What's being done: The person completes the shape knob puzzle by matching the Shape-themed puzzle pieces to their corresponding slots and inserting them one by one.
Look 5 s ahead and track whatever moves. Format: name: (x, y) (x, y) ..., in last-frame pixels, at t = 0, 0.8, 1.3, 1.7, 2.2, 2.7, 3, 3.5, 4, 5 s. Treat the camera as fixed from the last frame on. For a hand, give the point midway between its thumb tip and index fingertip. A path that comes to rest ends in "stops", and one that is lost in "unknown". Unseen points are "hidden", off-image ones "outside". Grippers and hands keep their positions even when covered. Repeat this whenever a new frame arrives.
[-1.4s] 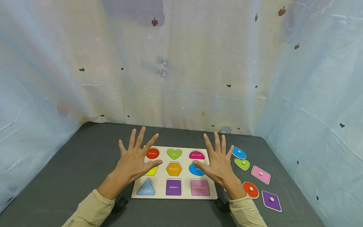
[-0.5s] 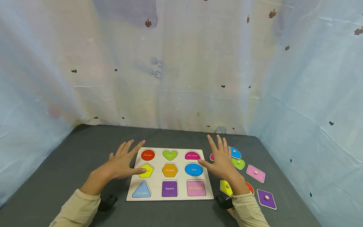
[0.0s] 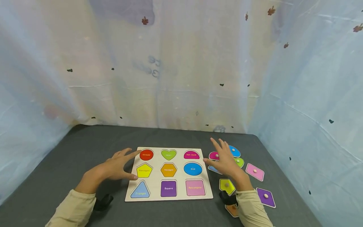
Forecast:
left hand: (136, 166) (133, 171) stops
right hand: (205, 150) (212, 151) (213, 152) (215, 152) (219, 151) (225, 156) (231, 162) (236, 172) (243, 182) (243, 188)

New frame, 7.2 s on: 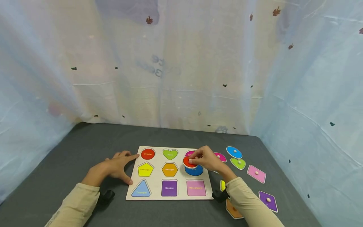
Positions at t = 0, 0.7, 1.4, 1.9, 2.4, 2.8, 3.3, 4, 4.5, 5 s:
red circle puzzle piece: (190, 162) (174, 157) (157, 152) (152, 152) (147, 152) stops
right hand: (187, 162) (170, 157) (153, 151) (149, 151) (144, 152) (144, 153) (145, 150) (157, 152) (167, 156) (181, 159)

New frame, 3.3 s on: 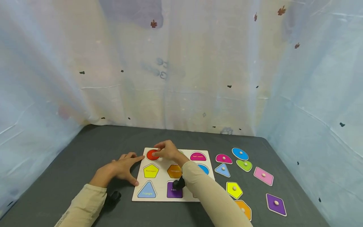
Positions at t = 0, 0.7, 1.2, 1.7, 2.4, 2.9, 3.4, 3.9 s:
right hand: (150, 152) (163, 154) (172, 157) (186, 160) (210, 159) (226, 158) (236, 158) (242, 160)

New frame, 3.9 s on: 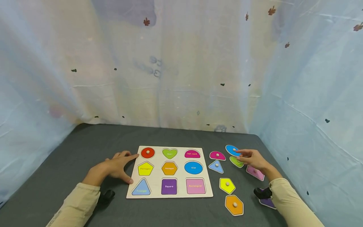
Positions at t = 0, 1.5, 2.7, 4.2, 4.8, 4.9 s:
green heart puzzle piece: (237, 162) (236, 161) (227, 155) (193, 154) (185, 153) (183, 153)
right hand: (234, 157) (236, 162) (227, 155) (193, 154) (184, 152) (182, 152)

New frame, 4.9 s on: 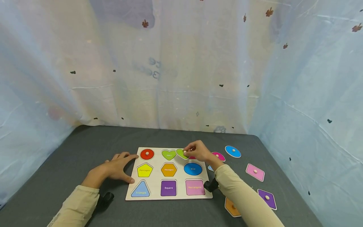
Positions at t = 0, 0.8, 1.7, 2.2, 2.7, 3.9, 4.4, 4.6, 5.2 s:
green heart puzzle piece: (183, 154) (172, 154) (168, 154) stops
right hand: (182, 153) (172, 154) (166, 154) (167, 155) (166, 156) (175, 149) (183, 149) (187, 148) (196, 147)

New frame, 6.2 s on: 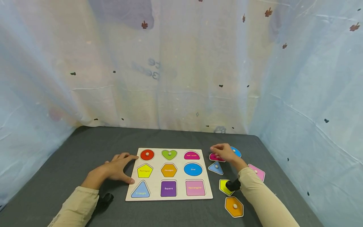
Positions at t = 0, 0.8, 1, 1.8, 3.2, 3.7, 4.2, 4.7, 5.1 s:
magenta semicircle puzzle piece: (217, 158) (217, 157) (217, 157) (217, 157) (215, 154) (208, 152) (198, 152) (194, 153) (192, 154)
right hand: (209, 149) (213, 156) (214, 156) (214, 157) (213, 154) (204, 152) (196, 153) (192, 154) (190, 154)

